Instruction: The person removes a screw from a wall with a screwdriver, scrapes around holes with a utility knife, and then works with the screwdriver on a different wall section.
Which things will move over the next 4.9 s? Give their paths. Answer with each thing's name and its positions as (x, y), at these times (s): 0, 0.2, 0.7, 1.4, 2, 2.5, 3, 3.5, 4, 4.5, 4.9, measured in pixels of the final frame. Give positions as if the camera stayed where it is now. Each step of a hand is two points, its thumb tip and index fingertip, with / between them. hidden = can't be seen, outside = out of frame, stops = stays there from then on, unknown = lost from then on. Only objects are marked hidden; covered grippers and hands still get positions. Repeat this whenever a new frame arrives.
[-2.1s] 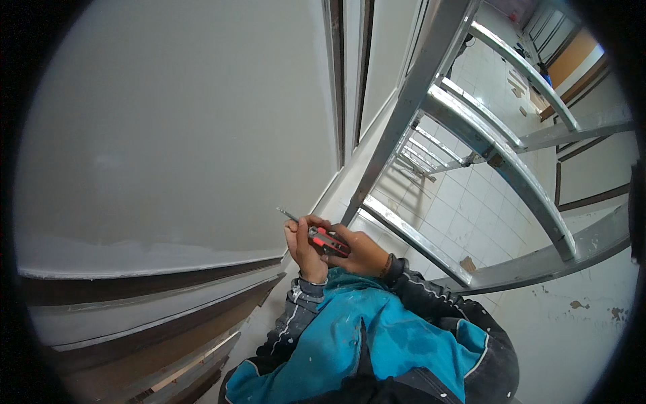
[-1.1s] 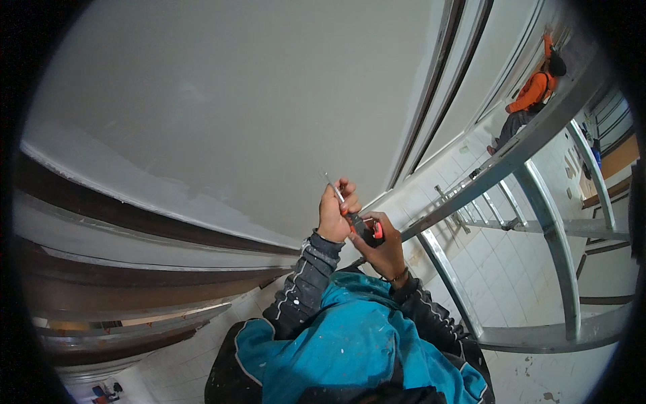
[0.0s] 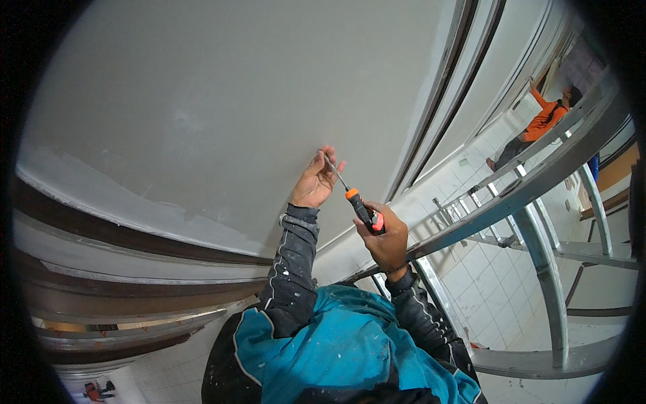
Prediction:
red and black utility knife: (376, 220) (379, 220) (381, 218) (394, 223) (387, 239) (390, 230) (395, 226) (395, 227) (392, 230) (390, 229) (383, 233)
right hand: (359, 221)/(367, 206) (363, 219)/(371, 206) (365, 221)/(374, 201) (376, 215)/(387, 202) (370, 220)/(381, 206) (371, 220)/(389, 208) (375, 219)/(390, 209) (382, 214)/(389, 207) (373, 222)/(388, 207) (372, 219)/(390, 207) (376, 224)/(378, 213)

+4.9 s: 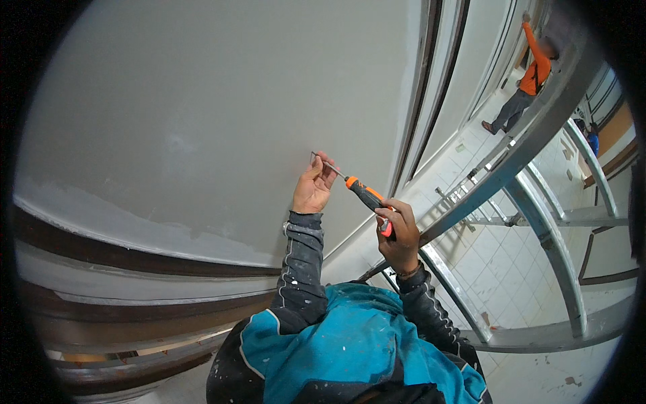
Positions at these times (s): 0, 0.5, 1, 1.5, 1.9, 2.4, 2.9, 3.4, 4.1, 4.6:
red and black utility knife: (388, 228) (395, 220) (391, 221) (390, 219) (382, 231) (376, 227) (386, 219) stops
left hand: (317, 159)/(321, 154) (316, 158)/(320, 151) (316, 158)/(321, 152) (315, 159)/(320, 152) (316, 162)/(321, 157) (305, 157)/(310, 152) (313, 158)/(316, 153) (317, 158)/(321, 152) (351, 180)/(359, 163) (347, 182)/(354, 169)
right hand: (380, 220)/(380, 209) (376, 214)/(387, 205) (377, 212)/(386, 201) (374, 216)/(389, 196) (370, 224)/(379, 205) (364, 225)/(377, 199) (371, 212)/(384, 197) (376, 211)/(385, 201) (375, 210)/(385, 196) (370, 218)/(381, 201)

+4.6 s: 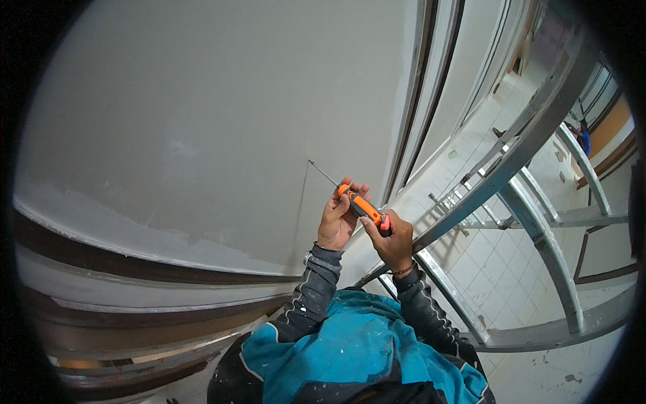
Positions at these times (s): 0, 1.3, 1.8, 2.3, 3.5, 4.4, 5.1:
orange and black screwdriver: (346, 192) (347, 190) (345, 190) (345, 191) (345, 188) (339, 195) (334, 197)
red and black utility knife: (385, 224) (382, 228) (382, 227) (383, 219) (381, 224) (362, 214) (366, 218)
left hand: (345, 192)/(351, 179) (342, 195)/(345, 186) (344, 196)/(348, 186) (342, 195)/(347, 185) (338, 191)/(343, 184) (339, 193)/(343, 193) (374, 250)/(375, 224)
right hand: (367, 227)/(377, 211) (369, 218)/(380, 203) (365, 221)/(377, 203) (371, 212)/(378, 201) (373, 206)/(376, 202) (358, 221)/(364, 196) (344, 227)/(364, 190)

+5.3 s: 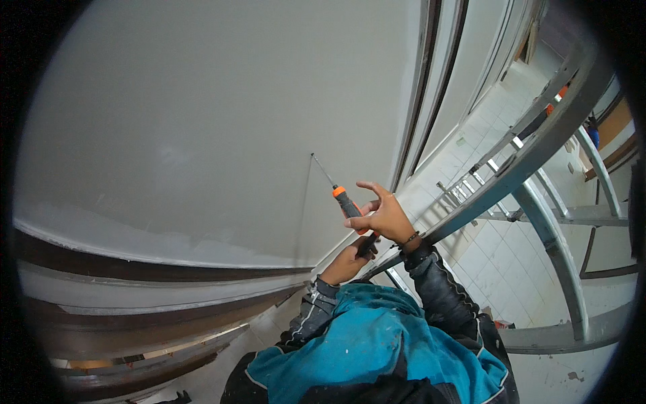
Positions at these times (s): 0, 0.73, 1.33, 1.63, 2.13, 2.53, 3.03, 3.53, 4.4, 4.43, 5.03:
orange and black screwdriver: (340, 194) (351, 186) (352, 188) (348, 185) (347, 189) (344, 182) (353, 190) (344, 182) (348, 185) (349, 187) (348, 176)
red and black utility knife: (367, 242) (209, 252) (215, 253) (213, 242) (218, 245) (214, 235) (220, 244) (217, 230) (216, 236) (217, 238) (220, 227)
left hand: (373, 256)/(377, 242) (205, 256)/(213, 221) (213, 258)/(218, 222) (212, 243)/(215, 211) (217, 250)/(215, 216) (216, 240)/(211, 210) (219, 255)/(218, 220) (217, 228)/(216, 205) (215, 243)/(213, 215) (216, 247)/(213, 218) (219, 228)/(217, 203)
right hand: (349, 223)/(359, 187) (364, 185)/(352, 184) (361, 190)/(352, 176) (352, 190)/(352, 181) (356, 197)/(349, 174) (347, 196)/(348, 173) (349, 194)/(343, 179) (351, 203)/(340, 173) (352, 207)/(337, 177) (353, 208)/(339, 178) (350, 197)/(341, 167)

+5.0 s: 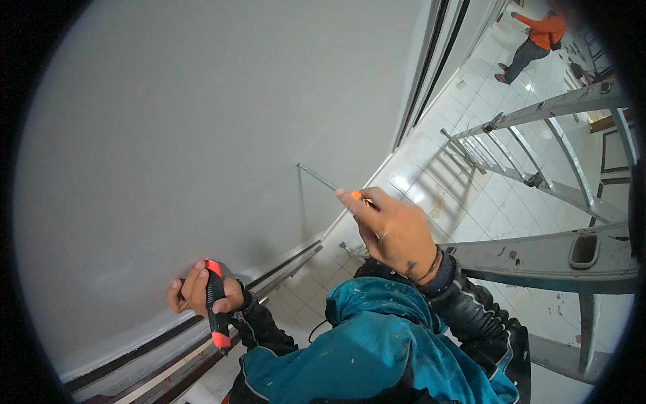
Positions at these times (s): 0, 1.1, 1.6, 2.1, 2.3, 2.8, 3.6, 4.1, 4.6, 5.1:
orange and black screwdriver: (355, 199) (360, 209) (354, 202) (363, 207) (356, 206) (363, 215) (357, 212) (347, 217) (347, 212) (353, 207)
red and black utility knife: (216, 304) (226, 311) (220, 304) (227, 307) (223, 304) (228, 311) (221, 310) (216, 311) (213, 310) (219, 304)
left hand: (215, 310)/(202, 271) (225, 320)/(210, 282) (217, 307)/(206, 270) (229, 317)/(209, 279) (224, 312)/(207, 273) (229, 320)/(213, 282) (224, 322)/(208, 280) (221, 322)/(205, 282) (212, 322)/(198, 278) (216, 313)/(203, 271)
right hand: (362, 226)/(345, 191) (358, 219)/(340, 200) (361, 221)/(344, 188) (356, 217)/(345, 197) (367, 234)/(351, 188) (375, 247)/(368, 201) (371, 236)/(352, 202) (363, 239)/(346, 202) (357, 232)/(349, 198) (368, 219)/(355, 200)

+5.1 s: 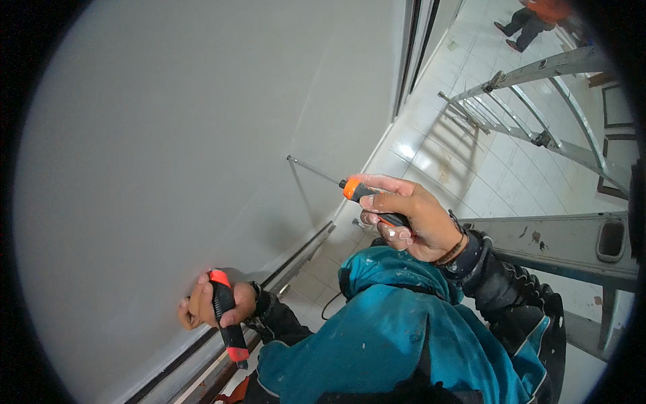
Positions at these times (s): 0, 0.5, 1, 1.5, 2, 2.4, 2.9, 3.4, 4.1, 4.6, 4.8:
orange and black screwdriver: (354, 190) (356, 195) (350, 199) (350, 192) (352, 193) (352, 189) (357, 195) (347, 194) (349, 187) (350, 192) (340, 193)
left hand: (226, 325)/(207, 283) (230, 323)/(211, 283) (225, 334)/(203, 291) (224, 337)/(198, 292) (221, 339)/(194, 292) (212, 319)/(190, 276) (225, 341)/(197, 294) (217, 329)/(192, 281) (217, 326)/(190, 280) (230, 334)/(203, 286) (222, 326)/(197, 279)
right hand: (372, 202)/(356, 181) (373, 218)/(361, 183) (365, 211)/(349, 187) (362, 201)/(348, 184) (376, 187)/(352, 184) (362, 207)/(358, 184) (378, 191)/(361, 194) (367, 210)/(354, 184) (361, 208)/(342, 179) (353, 206)/(341, 190) (350, 204)/(331, 182)

